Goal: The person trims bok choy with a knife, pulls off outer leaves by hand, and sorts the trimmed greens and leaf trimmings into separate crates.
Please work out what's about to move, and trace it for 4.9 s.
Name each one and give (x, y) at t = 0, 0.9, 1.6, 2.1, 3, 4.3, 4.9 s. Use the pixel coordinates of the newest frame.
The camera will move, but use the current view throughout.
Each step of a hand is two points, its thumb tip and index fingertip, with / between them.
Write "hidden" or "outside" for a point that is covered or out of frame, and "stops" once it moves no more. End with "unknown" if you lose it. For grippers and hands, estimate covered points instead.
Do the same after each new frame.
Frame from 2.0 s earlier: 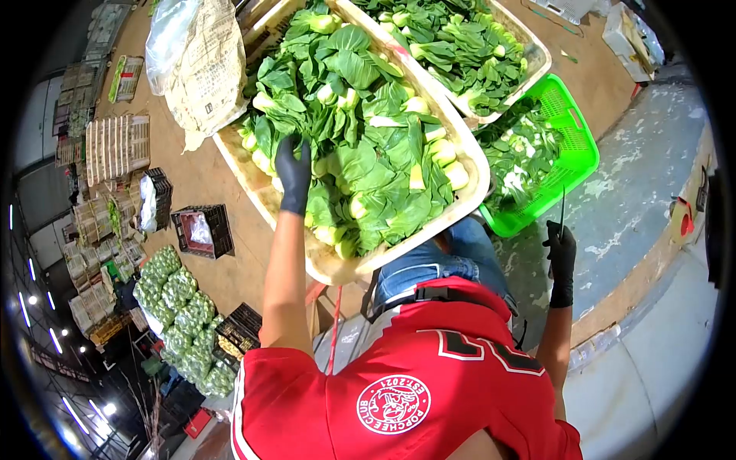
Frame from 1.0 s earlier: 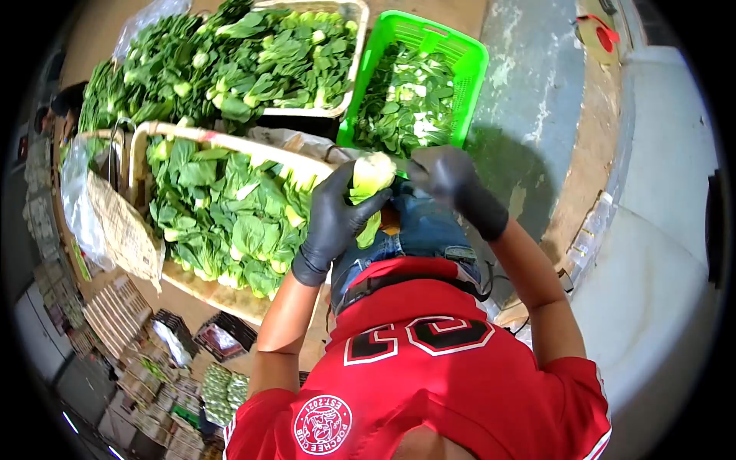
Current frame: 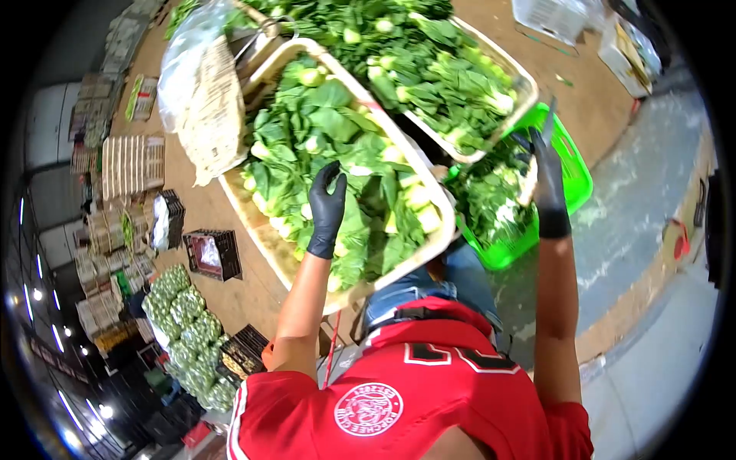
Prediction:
knife: (547, 132) (499, 193) (459, 207) (508, 242) (581, 256) (534, 223) (530, 240)
bok choy head: (329, 106) (335, 104) (386, 168) (505, 243) (547, 264) (506, 242) (504, 245)
left hand: (344, 175)/(337, 164) (324, 97)/(320, 102) (388, 184)/(370, 146) (506, 252)/(506, 216) (559, 264)/(559, 233) (516, 256)/(517, 222) (517, 251)/(521, 224)
right hand: (538, 136)/(524, 140) (484, 206)/(480, 203) (465, 221)/(474, 220) (514, 253)/(523, 250) (559, 268)/(564, 254) (528, 248)/(536, 234) (533, 250)/(540, 254)

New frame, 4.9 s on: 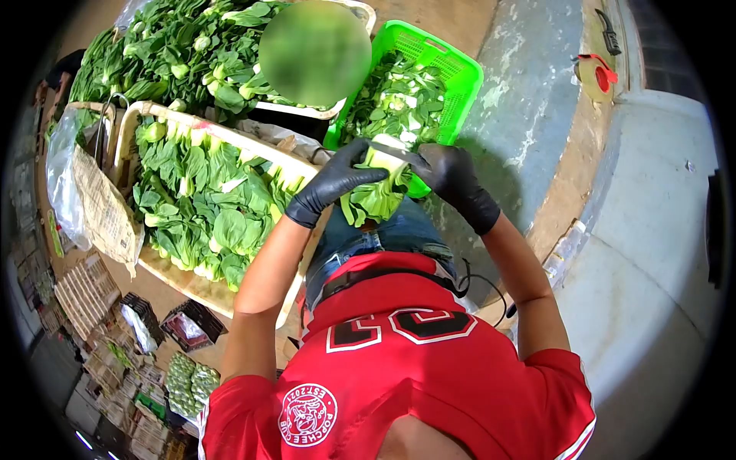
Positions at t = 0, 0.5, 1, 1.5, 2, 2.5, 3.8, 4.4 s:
knife: (403, 155) (438, 150) (339, 158) (337, 183) (375, 162) (401, 148) (438, 149) (419, 158)
bok choy head: (381, 176) (216, 57) hidden hidden hidden hidden hidden hidden
bok choy head: hidden (175, 157) (188, 183) (300, 191) (329, 151) hidden hidden hidden
bok choy head: hidden (154, 221) (154, 221) (154, 221) (153, 217) (152, 213) (404, 163) (404, 159)
left hand: (386, 175)/(383, 145) (188, 150)/(182, 146) (188, 203)/(172, 192) (326, 200)/(305, 170) (349, 161)/(318, 130) (154, 212)/(154, 222) (417, 177)/(403, 136) (422, 170)/(411, 141)
right hand: (410, 163)/(425, 163) (433, 169)/(437, 177) (341, 183)/(337, 171) (336, 190)/(348, 184) (421, 177)/(432, 186) (400, 167)/(407, 180) (421, 173)/(429, 138) (425, 162)/(445, 167)

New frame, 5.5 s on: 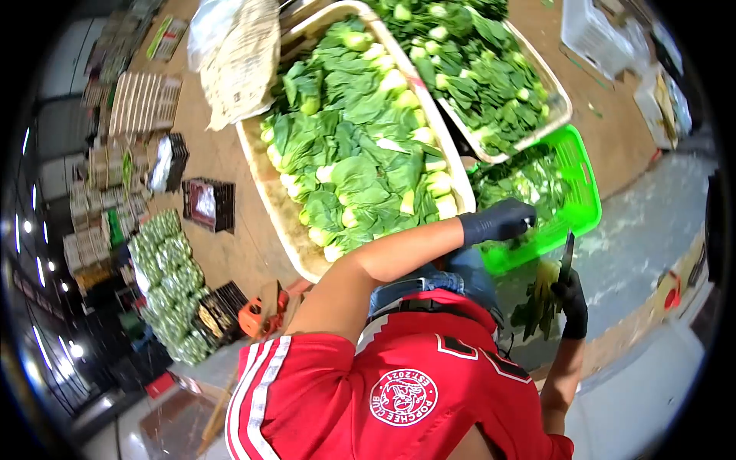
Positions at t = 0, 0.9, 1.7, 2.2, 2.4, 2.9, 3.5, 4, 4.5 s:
knife: (567, 259) (464, 191) (533, 262) (570, 268) (567, 244) (556, 195) (508, 192) (385, 195) (541, 251)
bok choy head: hidden (310, 115) (535, 246) (551, 270) (549, 285) (525, 160) hidden hidden hidden
bok choy head: hidden hidden hidden hidden hidden hidden (298, 150) (312, 161) (510, 229)
left hand: (526, 230)/(532, 221) (312, 134)/(290, 112) (529, 270)/(539, 233) (560, 285)/(564, 242) (548, 279)/(566, 256) (404, 165)/(395, 145) (286, 170)/(272, 159) (301, 192)/(280, 155) (520, 263)/(536, 210)
right hand: (554, 286)/(548, 268) (457, 198)/(452, 171) (541, 272)/(550, 279) (543, 280)/(574, 254) (544, 296)/(570, 264) (554, 191)/(551, 182) (493, 197)/(493, 192) (367, 206)/(357, 168) (536, 264)/(549, 261)

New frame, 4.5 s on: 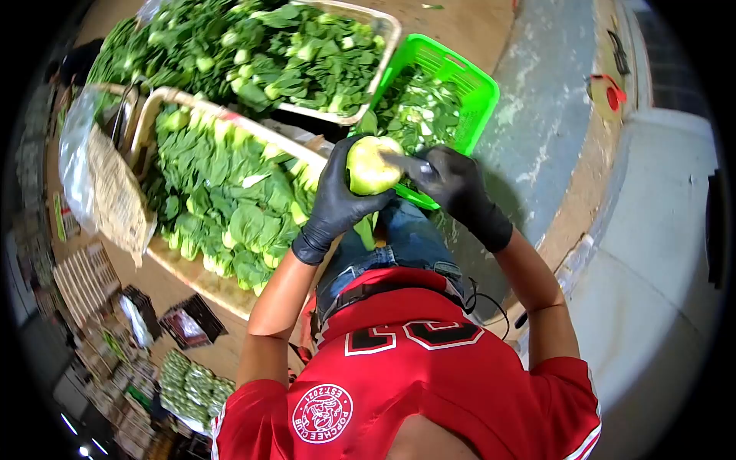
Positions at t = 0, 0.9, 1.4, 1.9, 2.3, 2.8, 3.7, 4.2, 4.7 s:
knife: (409, 166) (486, 155) (473, 137) (457, 114) (379, 51) (384, 118) (376, 162) (471, 162) (476, 135)
bok choy head: (371, 170) (426, 172) (414, 167) (452, 183) (284, 68) hidden hidden hidden hidden
bok choy head: hidden hidden hidden hidden (206, 263) (205, 255) (345, 187) (441, 186) (456, 194)
left hand: (391, 195)/(367, 138) (448, 190)/(428, 142) (442, 173)/(419, 132) (409, 127)/(399, 121) (210, 252)/(199, 247) (224, 266)/(215, 255) (370, 199)/(342, 154) (459, 205)/(442, 152) (446, 137)/(439, 138)
right hand: (414, 181)/(426, 167) (472, 176)/(473, 170) (457, 177)/(460, 144) (466, 141)/(454, 143) (369, 61)/(367, 62) (374, 131)/(373, 130) (372, 191)/(374, 163) (464, 173)/(469, 171) (469, 170)/(464, 158)

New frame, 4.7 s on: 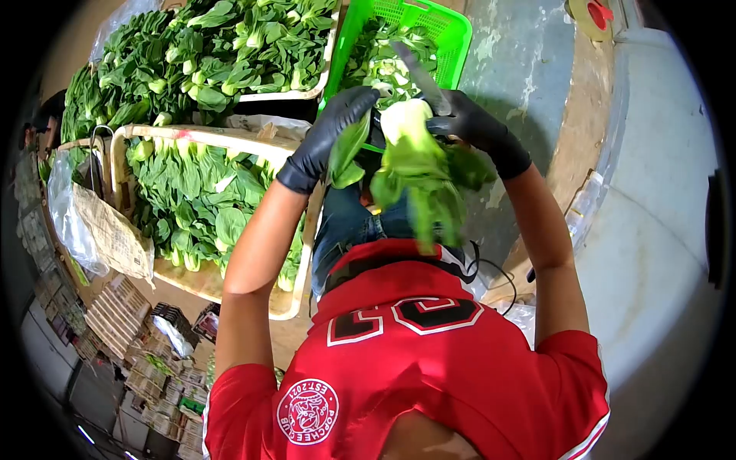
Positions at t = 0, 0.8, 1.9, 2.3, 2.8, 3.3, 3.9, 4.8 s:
knife: (423, 80) (401, 64) (389, 106) (385, 115) (342, 144) (250, 203) (371, 143) (381, 95)
bok choy head: (414, 155) (375, 128) (280, 127) hidden hidden hidden hidden hidden
bok choy head: hidden hidden hidden (183, 225) (176, 224) (246, 185) (351, 145) (404, 173)
left hand: (376, 95)/(379, 95) (314, 99)/(323, 83) (274, 105)/(273, 96) (191, 251)/(193, 250) (174, 224)/(169, 228) (260, 200)/(229, 178) (364, 154)/(342, 128) (355, 137)/(364, 117)
right hand: (421, 125)/(417, 111) (385, 101)/(380, 93) (391, 124)/(405, 122) (381, 130)/(392, 140) (343, 162)/(349, 168) (271, 194)/(277, 181) (385, 151)/(400, 148) (385, 149)/(376, 120)

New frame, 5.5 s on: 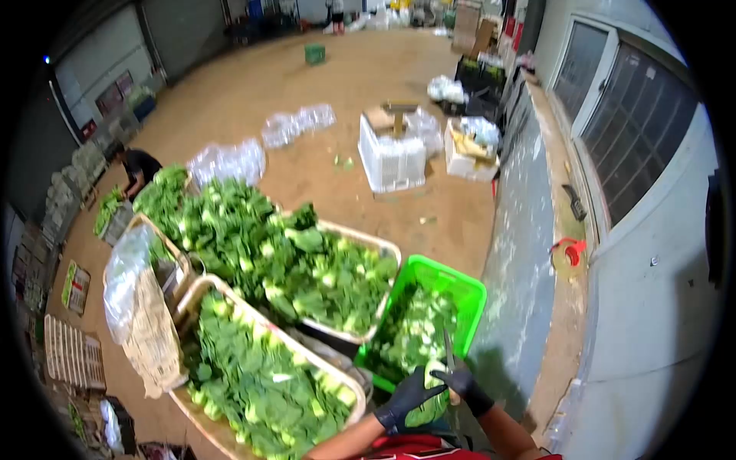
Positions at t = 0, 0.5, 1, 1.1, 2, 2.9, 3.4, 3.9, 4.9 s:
knife: (450, 354) (445, 344) (442, 336) (442, 334) (338, 398) (439, 374) (425, 346) (410, 329) (378, 350)
bok choy head: (431, 391) (414, 400) (297, 340) (285, 322) hidden hidden hidden hidden hidden
bok choy head: hidden hidden hidden (209, 406) (310, 399) (409, 386) (414, 386) (407, 374) hidden
left hand: (443, 387)/(434, 372) (423, 396)/(426, 381) (258, 373)/(243, 364) (219, 397)/(208, 392) (327, 416)/(301, 382) (417, 396)/(410, 376) (409, 375)/(408, 369) (388, 360)/(391, 356) (347, 367)/(347, 360)
right hand: (434, 376)/(440, 359) (437, 380)/(429, 369) (440, 338)/(442, 327) (435, 342)/(439, 334) (324, 412)/(322, 384) (437, 383)/(445, 381) (414, 370)/(424, 358) (409, 346)/(414, 349) (373, 355)/(377, 349)

